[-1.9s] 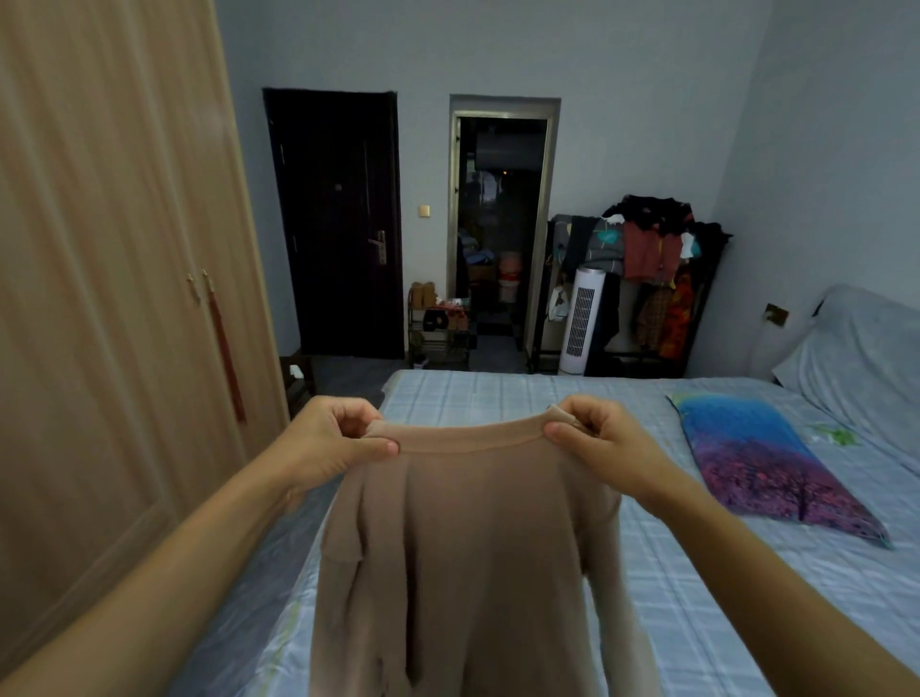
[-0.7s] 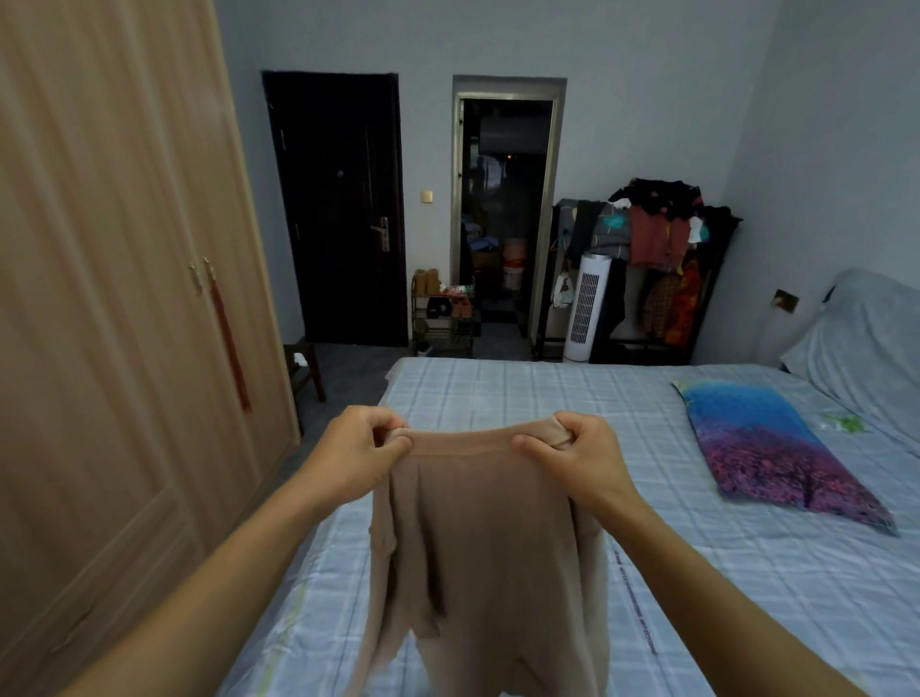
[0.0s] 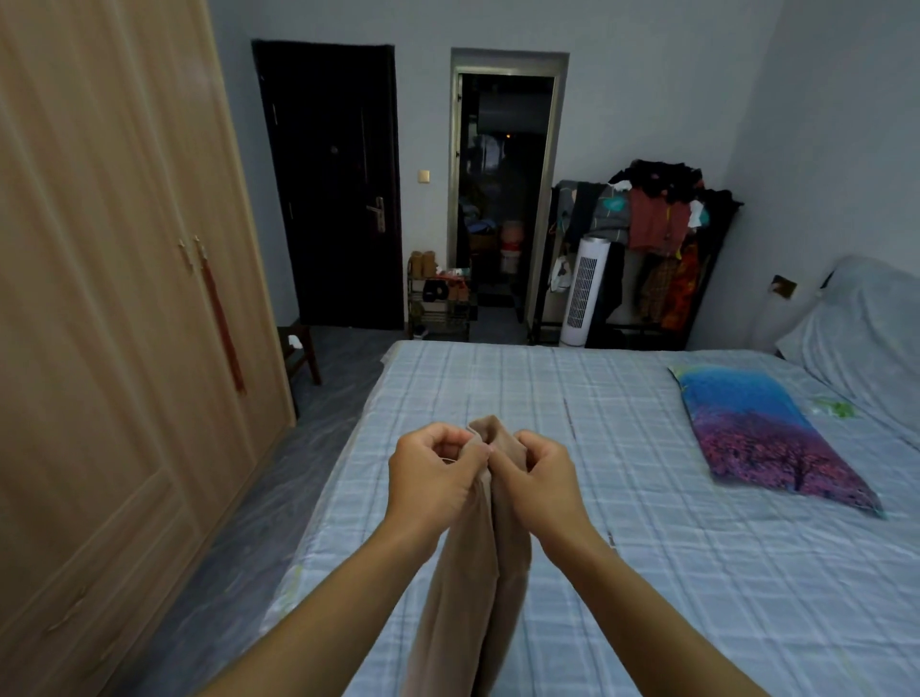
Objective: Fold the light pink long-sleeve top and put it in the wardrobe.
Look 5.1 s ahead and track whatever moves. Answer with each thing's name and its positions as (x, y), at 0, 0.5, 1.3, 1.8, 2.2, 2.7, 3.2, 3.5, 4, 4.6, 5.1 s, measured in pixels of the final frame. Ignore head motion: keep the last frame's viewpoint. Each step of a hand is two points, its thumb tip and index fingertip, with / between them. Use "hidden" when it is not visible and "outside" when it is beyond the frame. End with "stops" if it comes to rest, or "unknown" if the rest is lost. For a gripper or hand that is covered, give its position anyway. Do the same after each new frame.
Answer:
light pink long-sleeve top: (474, 568) (486, 565) (488, 527) (466, 519) (476, 507) (523, 528) (517, 528) (488, 466) (524, 378) (544, 689) outside
left hand: (488, 444)/(483, 447) (476, 440)/(493, 432) (510, 407)/(518, 378) (492, 393)/(491, 380) (456, 384)/(455, 365) (509, 384)/(509, 369) (494, 392)/(488, 381) (451, 378)/(445, 374) (467, 363)/(463, 357) outside outside
right hand: (481, 443)/(504, 475) (502, 441)/(495, 439) (544, 389)/(535, 375) (518, 500)/(527, 481) (564, 439)/(573, 452) (605, 479)/(615, 492) (578, 541)/(595, 551) (586, 442)/(582, 441) (625, 374)/(614, 369) outside outside

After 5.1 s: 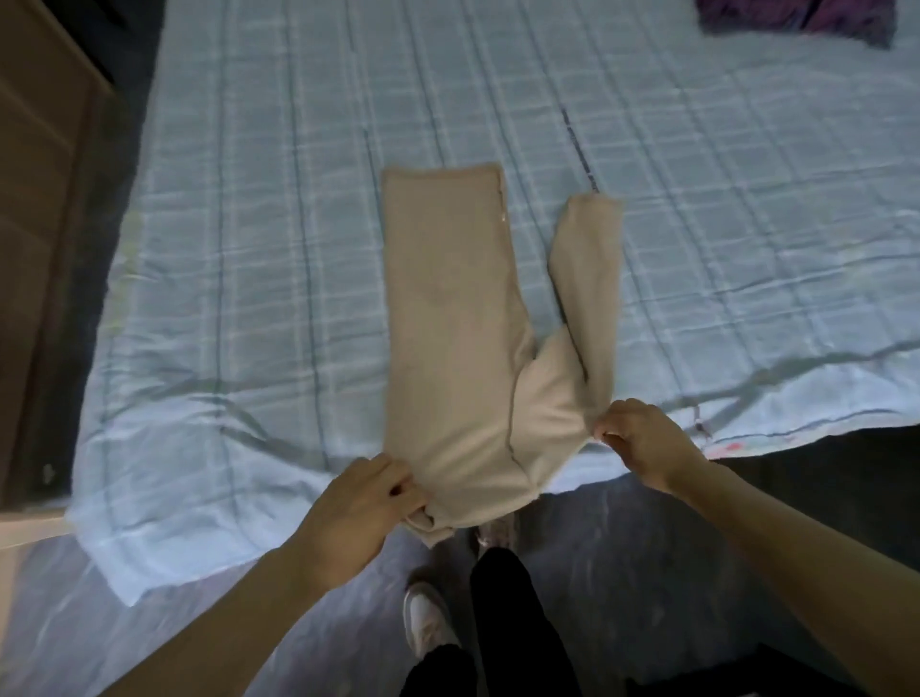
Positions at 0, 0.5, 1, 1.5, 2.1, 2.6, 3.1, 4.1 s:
light pink long-sleeve top: (467, 359) (467, 353) (496, 318) (482, 285) (496, 265) (503, 261) (515, 246) (545, 165)
left hand: (360, 530)/(410, 524) (432, 463)/(433, 466) (527, 324)/(522, 334) (586, 262)/(581, 234) (663, 248)/(659, 225) (678, 261)/(676, 247) (693, 265)/(693, 257) (636, 92)/(654, 113)
right hand: (605, 436)/(598, 437) (606, 387)/(600, 386) (607, 306)/(606, 294) (605, 235)/(623, 234) (702, 226)/(691, 236) (708, 247)/(737, 243) (720, 251)/(726, 248) (651, 127)/(636, 106)

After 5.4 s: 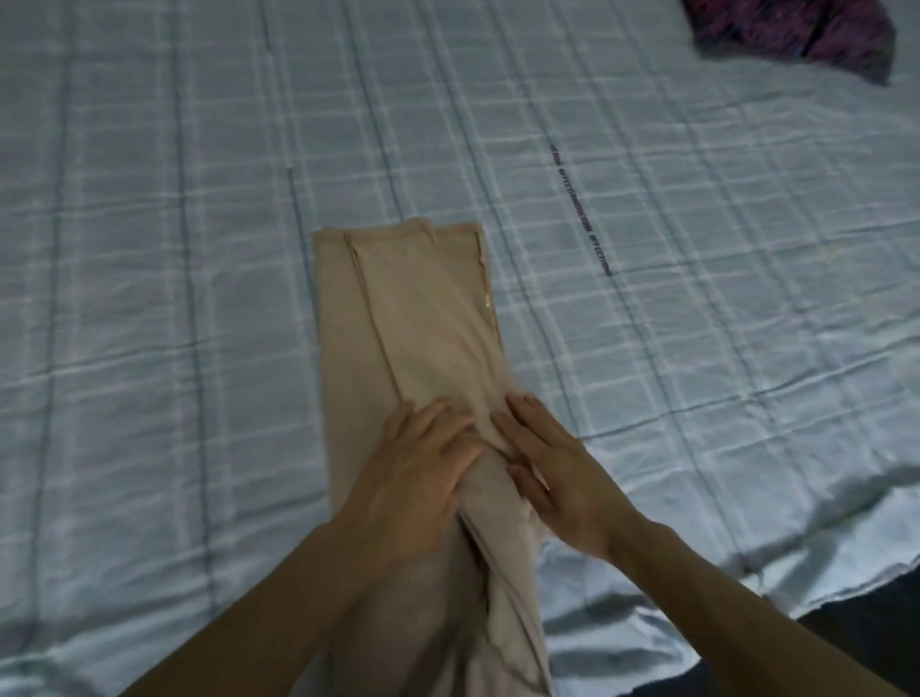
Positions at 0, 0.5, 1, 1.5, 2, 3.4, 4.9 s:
light pink long-sleeve top: (424, 417) (439, 480) (441, 483) (447, 504) (451, 505) (457, 507) (413, 350)
left hand: (452, 492)/(478, 449) (474, 535)/(488, 545) (416, 584)/(456, 550) outside/(518, 679) (501, 681)/(470, 652) outside (403, 314)/(397, 268)
right hand: (509, 458)/(499, 406) (529, 516)/(535, 521) (533, 498)/(549, 485) (516, 563)/(528, 564) (548, 509)/(573, 494) (540, 696)/(527, 667) (415, 333)/(423, 277)

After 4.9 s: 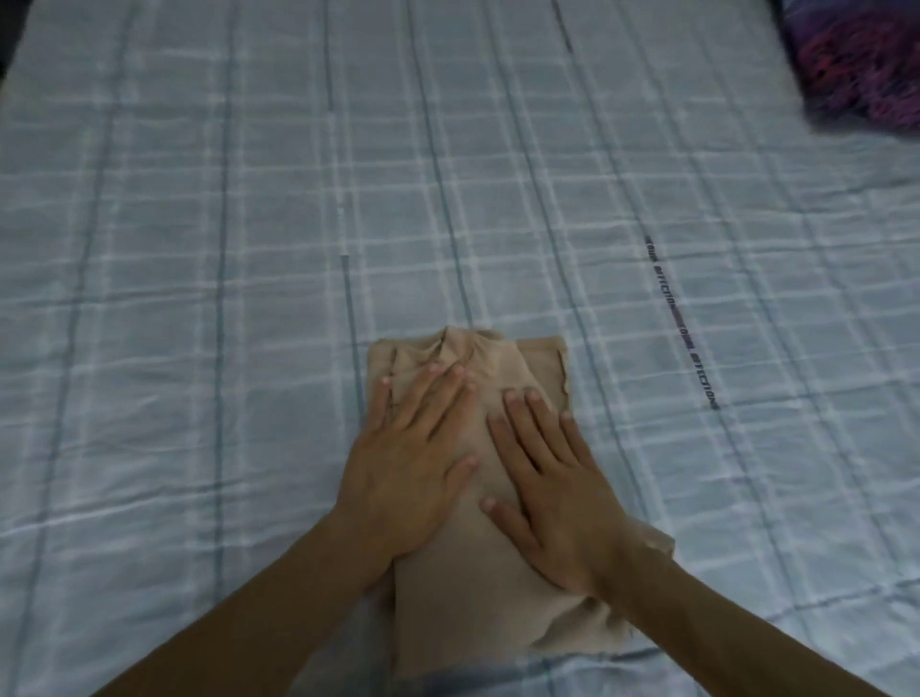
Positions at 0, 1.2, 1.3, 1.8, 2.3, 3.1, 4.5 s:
light pink long-sleeve top: (482, 510) (485, 510) (480, 488) (497, 507) (514, 619) (502, 585) (480, 447)
left hand: (471, 457)/(465, 392) (453, 477)/(450, 416) (486, 550)/(479, 476) (449, 696)/(460, 608) outside (439, 664)/(439, 647) (465, 541)/(460, 461)
right hand: (487, 492)/(499, 413) (506, 491)/(522, 422) (515, 559)/(521, 479) (540, 658)/(543, 558) (682, 680)/(611, 629) (626, 648)/(626, 606) (494, 535)/(496, 451)

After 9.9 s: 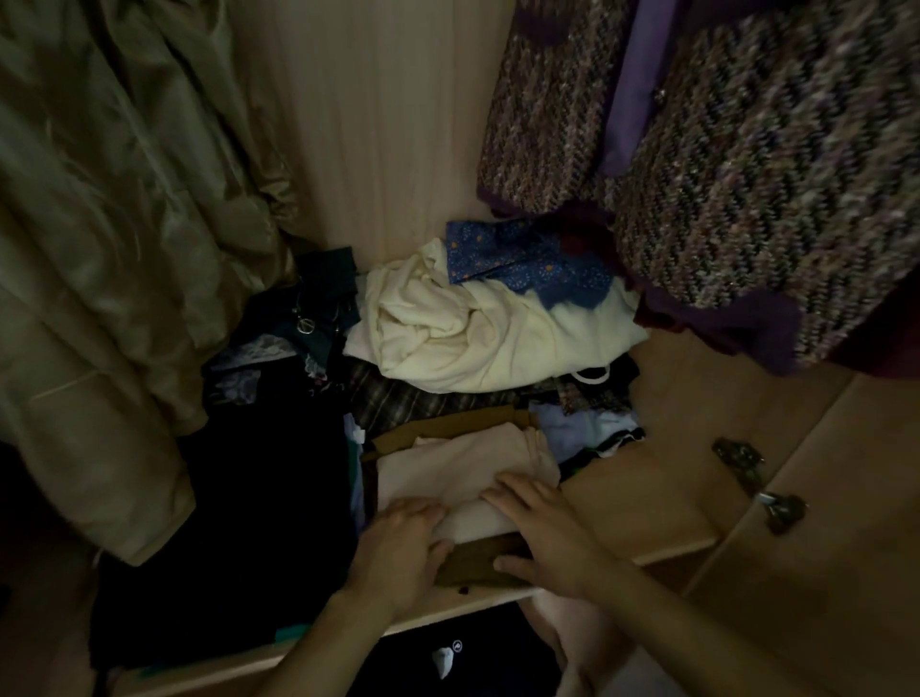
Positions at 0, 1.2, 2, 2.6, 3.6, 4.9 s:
light pink long-sleeve top: (460, 479) (481, 524) (481, 524) (481, 524) (481, 524) hidden
light wood wardrobe door: (834, 560) (834, 560) (834, 560) outside outside (659, 310)
left hand: (454, 534)/(450, 510) outside unknown
right hand: (489, 558)/(481, 488) outside unknown

